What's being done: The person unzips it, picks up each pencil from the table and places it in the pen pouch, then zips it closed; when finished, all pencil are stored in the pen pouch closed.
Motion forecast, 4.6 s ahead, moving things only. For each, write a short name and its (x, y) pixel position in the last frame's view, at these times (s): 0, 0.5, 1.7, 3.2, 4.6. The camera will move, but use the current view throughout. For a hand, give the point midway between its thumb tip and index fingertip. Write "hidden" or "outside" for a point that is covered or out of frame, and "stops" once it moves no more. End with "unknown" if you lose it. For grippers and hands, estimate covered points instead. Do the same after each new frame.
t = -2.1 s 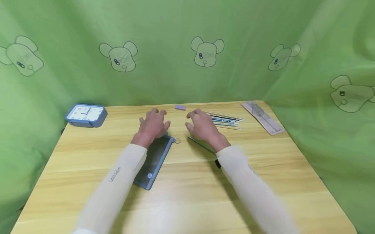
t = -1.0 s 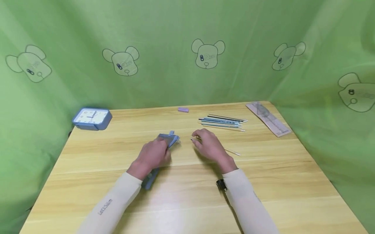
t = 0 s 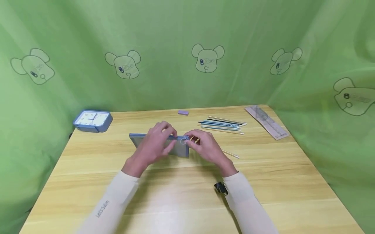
blue mesh zipper pen pouch: (159, 145) (160, 144) (163, 144) (171, 150) (165, 148)
left hand: (185, 139) (193, 139) (167, 137) (174, 151) (173, 152)
right hand: (194, 140) (194, 140) (199, 140) (207, 143) (182, 151)

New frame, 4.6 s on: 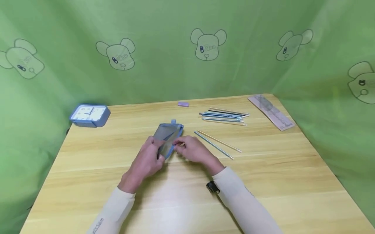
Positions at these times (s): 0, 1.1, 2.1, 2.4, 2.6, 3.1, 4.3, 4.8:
blue mesh zipper pen pouch: (165, 143) (159, 141) (160, 142) (160, 141) (160, 141) (163, 141) (157, 136) (159, 137)
blue pencil: (214, 145) (213, 145) (208, 151) (201, 146) (192, 143) (171, 145) (163, 136) (164, 140)
left hand: (173, 148) (169, 146) (170, 146) (170, 145) (170, 145) (174, 144) (173, 139) (173, 137)
right hand: (182, 146) (222, 146) (218, 151) (211, 146) (202, 143) (182, 143) (173, 136) (173, 138)

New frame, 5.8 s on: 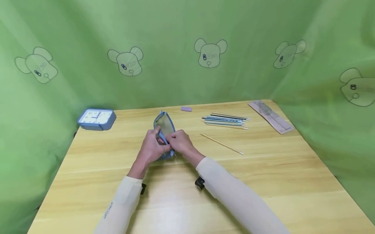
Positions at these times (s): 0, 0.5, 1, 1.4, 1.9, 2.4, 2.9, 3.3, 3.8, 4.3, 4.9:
blue mesh zipper pen pouch: (165, 135) (165, 138) (167, 140) (167, 140) (167, 139) (168, 139) (170, 138) (171, 139) (166, 141) (164, 141) (165, 136)
yellow pencil: (222, 144) (222, 144) (222, 143) (213, 148) (211, 149) (207, 149) (188, 143) (174, 145) (171, 142) (169, 141) (164, 135)
left hand: (174, 135) (172, 139) (174, 141) (174, 141) (175, 140) (176, 140) (179, 140) (182, 142) (183, 142) (182, 143) (175, 133)
right hand: (176, 140) (213, 138) (229, 145) (222, 145) (222, 146) (220, 144) (200, 138) (187, 138) (182, 136) stops

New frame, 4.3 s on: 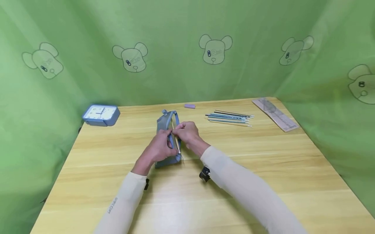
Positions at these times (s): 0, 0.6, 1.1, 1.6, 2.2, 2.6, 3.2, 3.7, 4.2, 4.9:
yellow pencil: (230, 124) (230, 124) (230, 124) (230, 124) (230, 124) (230, 123) (229, 124) (228, 131) (221, 147) (200, 139)
left hand: (186, 140) (179, 130) (184, 134) (182, 130) (181, 133) (183, 135) (181, 134) (181, 134) (182, 135) (184, 136)
right hand: (183, 132) (183, 133) (189, 134) (183, 133) (222, 135) (242, 124) (239, 124) (237, 131) (228, 146) (208, 136)

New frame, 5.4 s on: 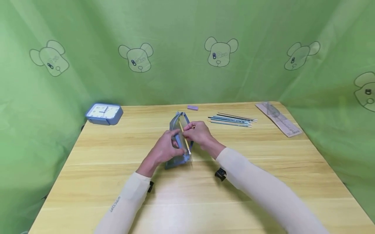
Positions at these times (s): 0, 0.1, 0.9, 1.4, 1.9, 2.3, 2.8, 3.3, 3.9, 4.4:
blue pencil: (231, 124) (231, 124) (231, 124) (231, 124) (230, 124) (230, 124) (230, 126) (229, 132) (224, 140) (220, 142)
left hand: (192, 139) (192, 139) (186, 134) (187, 135) stops
right hand: (192, 133) (191, 133) (196, 132) (232, 134) (243, 127) (242, 127) (241, 128) (237, 131) (232, 140) (229, 141)

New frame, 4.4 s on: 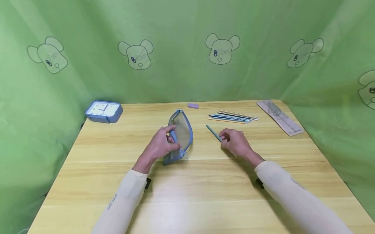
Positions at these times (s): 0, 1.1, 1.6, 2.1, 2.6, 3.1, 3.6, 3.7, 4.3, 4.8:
blue pencil: (221, 140) (187, 135) hidden hidden hidden hidden hidden hidden hidden hidden
yellow pencil: (229, 121) (229, 121) (229, 121) (229, 121) (227, 121) (226, 127) (222, 136) (222, 138) (219, 138) (197, 137)
right hand: (230, 140) (196, 133) (192, 135) (219, 136) (234, 126) (234, 127) (229, 133) (228, 136) (226, 136) (207, 136)

